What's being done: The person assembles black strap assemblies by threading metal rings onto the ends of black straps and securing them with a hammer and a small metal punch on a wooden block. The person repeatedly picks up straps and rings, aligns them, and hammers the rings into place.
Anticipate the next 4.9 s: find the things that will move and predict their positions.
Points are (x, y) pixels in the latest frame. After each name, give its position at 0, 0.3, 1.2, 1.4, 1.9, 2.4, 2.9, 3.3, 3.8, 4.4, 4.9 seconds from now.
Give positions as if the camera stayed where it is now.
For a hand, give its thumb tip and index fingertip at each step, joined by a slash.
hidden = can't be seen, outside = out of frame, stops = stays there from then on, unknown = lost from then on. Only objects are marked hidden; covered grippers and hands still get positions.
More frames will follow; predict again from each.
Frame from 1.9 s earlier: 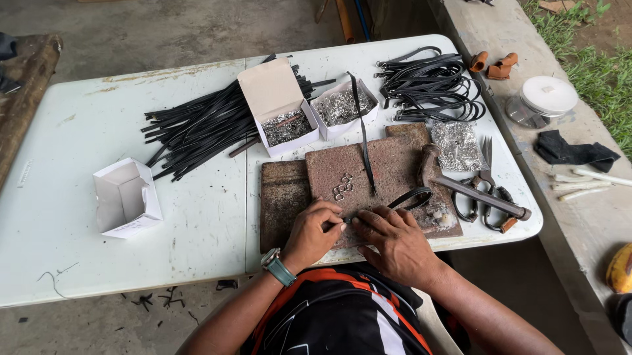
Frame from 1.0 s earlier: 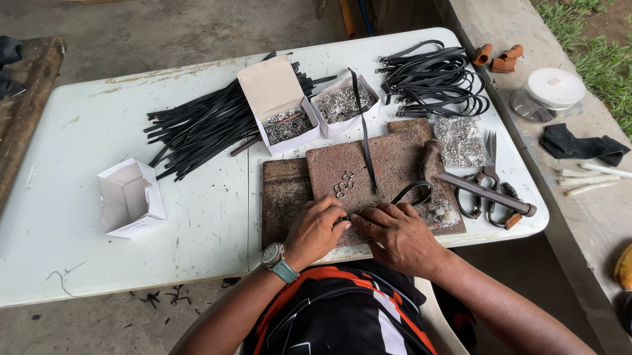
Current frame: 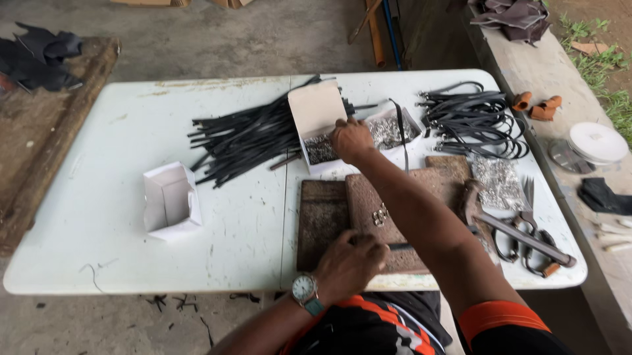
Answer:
looped black strap with metal clasp: (405, 247) (409, 246) (398, 244) (401, 243) (459, 232) (416, 249) (420, 234) (434, 233) (435, 236) (397, 230) (376, 218)
small metal punch: (284, 163) (284, 163) (284, 163) (284, 163) (284, 163) (284, 163) (292, 151) (275, 160) (392, 227) (293, 218) (312, 225)
left hand: (383, 267)/(383, 254) (381, 268)/(383, 250) (378, 268)/(384, 249) (380, 267)/(385, 247) (376, 266)/(381, 247) (380, 278)/(384, 257) (281, 152)/(281, 149) (283, 163)/(279, 161) (392, 236)/(387, 230) (298, 220)/(295, 214) (316, 229)/(311, 220)
right hand: (338, 137)/(344, 144) (331, 132)/(335, 135) (397, 239)/(392, 238) (399, 243)/(395, 231) (395, 241)/(389, 230) (392, 254)/(382, 231) (390, 238)/(375, 218) (405, 266)/(388, 247) (407, 276)/(392, 251) (343, 240)/(340, 234) (335, 247)/(324, 236)

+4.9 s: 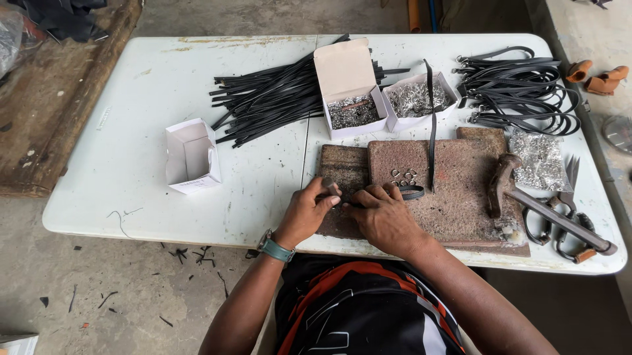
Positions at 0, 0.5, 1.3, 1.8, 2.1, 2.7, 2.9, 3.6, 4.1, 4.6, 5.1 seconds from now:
looped black strap with metal clasp: (400, 192) (383, 194) (378, 200) (374, 197) (376, 192) (379, 186) (367, 216) (513, 93) hidden hidden hidden
long black strap: (433, 126) (433, 126) (433, 126) (433, 126) (433, 126) (433, 126) (433, 126) (433, 126) (433, 126) (445, 122) (454, 123)
claw hammer: (541, 208) (534, 199) (392, 181) (427, 178) (539, 191) (549, 217) stops
small metal punch: (334, 193) (339, 192) (336, 205) (332, 202) (315, 126) stops
left hand: (337, 198)/(332, 189) (341, 203)/(341, 193) (340, 208)/(336, 202) (336, 206)/(333, 197) (308, 133)/(310, 127) (343, 213)/(338, 191) (360, 221)/(359, 210) (379, 219)/(374, 199) (386, 204)/(383, 196) (450, 165)/(436, 158) (458, 168)/(457, 148)
right hand: (355, 218)/(345, 206) (543, 218)/(557, 208) (417, 181)/(414, 168) (439, 186)/(438, 172) (539, 210)/(550, 188) (471, 199)/(482, 171) (381, 230)/(378, 199) (519, 102)/(512, 74) (552, 154)/(555, 154) (545, 158)/(543, 157) (566, 159)/(563, 154)

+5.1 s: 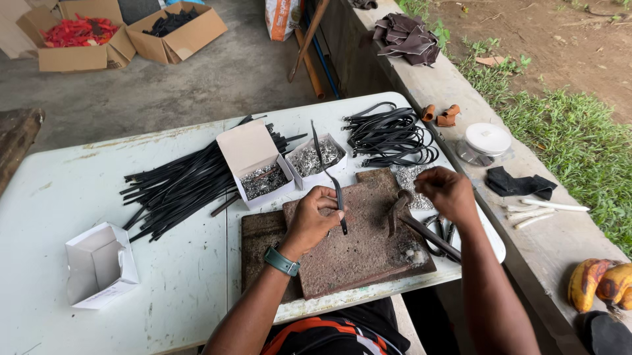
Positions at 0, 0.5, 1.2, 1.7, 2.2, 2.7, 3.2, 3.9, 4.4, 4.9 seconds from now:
long black strap: (331, 177) (332, 174) (337, 178) (329, 180) (323, 177) (321, 177) (327, 176) (322, 181) (374, 163) (343, 166)
left hand: (342, 213)/(337, 197) (344, 214)/(340, 198) (354, 219)/(354, 205) (351, 221)/(348, 221) (347, 220)/(344, 219) (349, 218)/(344, 217) (354, 223)/(349, 223) (335, 211)/(348, 195) (317, 139)/(323, 132) (329, 207)/(332, 212)
right hand: (422, 186)/(420, 183) (364, 229)/(362, 226) (362, 236)/(359, 231) (366, 231)/(364, 226) (366, 231)/(366, 225) (367, 230)/(369, 226) (356, 234)/(358, 231) (358, 232)/(352, 223) (427, 215)/(420, 211) (365, 214)/(365, 206)

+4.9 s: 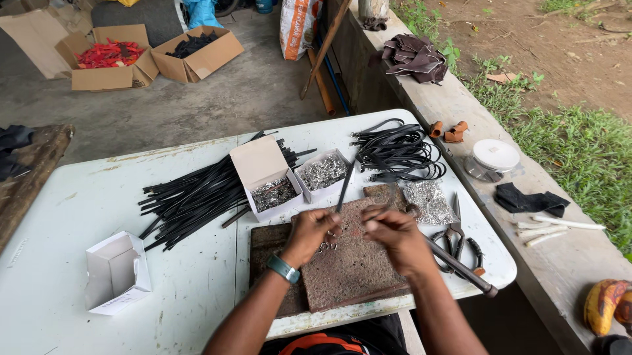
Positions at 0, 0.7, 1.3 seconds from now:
long black strap: (349, 177) (368, 205) (368, 205)
left hand: (336, 217)/(339, 223) (321, 232)/(319, 233) (327, 227)/(325, 229)
right hand: (371, 224)/(371, 217) (358, 233)/(356, 228) (357, 235)/(354, 229)

